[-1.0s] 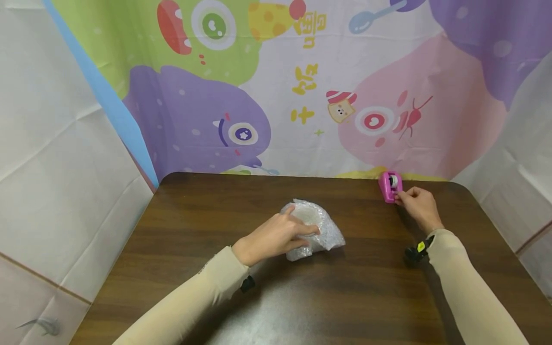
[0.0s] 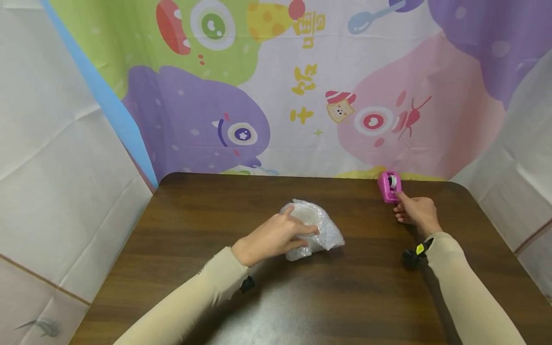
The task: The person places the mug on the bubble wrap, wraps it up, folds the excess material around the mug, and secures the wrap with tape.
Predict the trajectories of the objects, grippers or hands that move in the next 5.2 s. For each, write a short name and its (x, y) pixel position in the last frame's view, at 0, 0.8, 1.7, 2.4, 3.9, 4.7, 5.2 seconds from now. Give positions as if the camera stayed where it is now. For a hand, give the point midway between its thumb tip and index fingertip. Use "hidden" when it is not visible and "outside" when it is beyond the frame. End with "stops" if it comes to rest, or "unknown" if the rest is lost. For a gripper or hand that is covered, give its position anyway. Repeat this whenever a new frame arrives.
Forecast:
right hand: (388, 197) (387, 199) (389, 202) (375, 205) (306, 243) (301, 239) (303, 239)

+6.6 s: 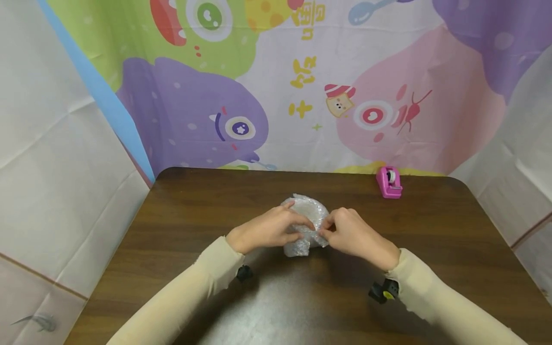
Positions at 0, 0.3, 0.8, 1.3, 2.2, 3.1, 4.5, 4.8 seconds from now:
left hand: (303, 231) (303, 230) (304, 230) (304, 229) (306, 230) (306, 229) (290, 215) (289, 216)

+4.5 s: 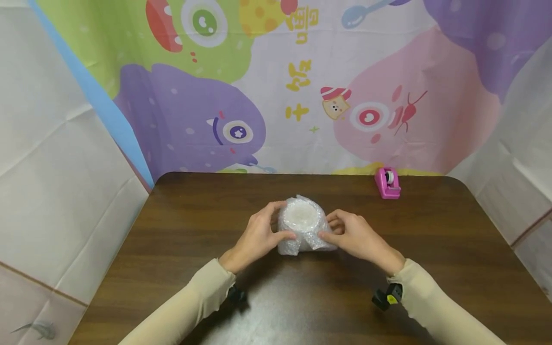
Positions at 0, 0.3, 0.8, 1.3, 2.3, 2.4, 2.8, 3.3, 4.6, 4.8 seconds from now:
left hand: (288, 218) (287, 219) (287, 214) (283, 211) (292, 226) (297, 232) (305, 249) (291, 244) (277, 218) (278, 219)
right hand: (317, 225) (317, 228) (312, 233) (308, 242) (314, 212) (313, 206) (303, 199) (308, 206) (313, 221) (310, 223)

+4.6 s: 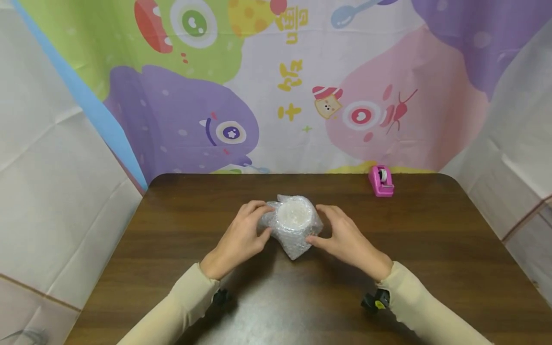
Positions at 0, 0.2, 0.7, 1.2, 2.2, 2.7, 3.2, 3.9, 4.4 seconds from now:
bubble-wrapped white mug: (293, 223) (293, 223) (287, 220) (275, 214) (251, 200) (244, 196) (237, 190) (229, 185) (225, 183)
left hand: (271, 218) (273, 219) (267, 216) (257, 211) (233, 198) (226, 192) (220, 187) (212, 181) (208, 178)
right hand: (307, 220) (304, 222) (296, 219) (285, 214) (261, 201) (254, 197) (247, 191) (238, 185) (235, 182)

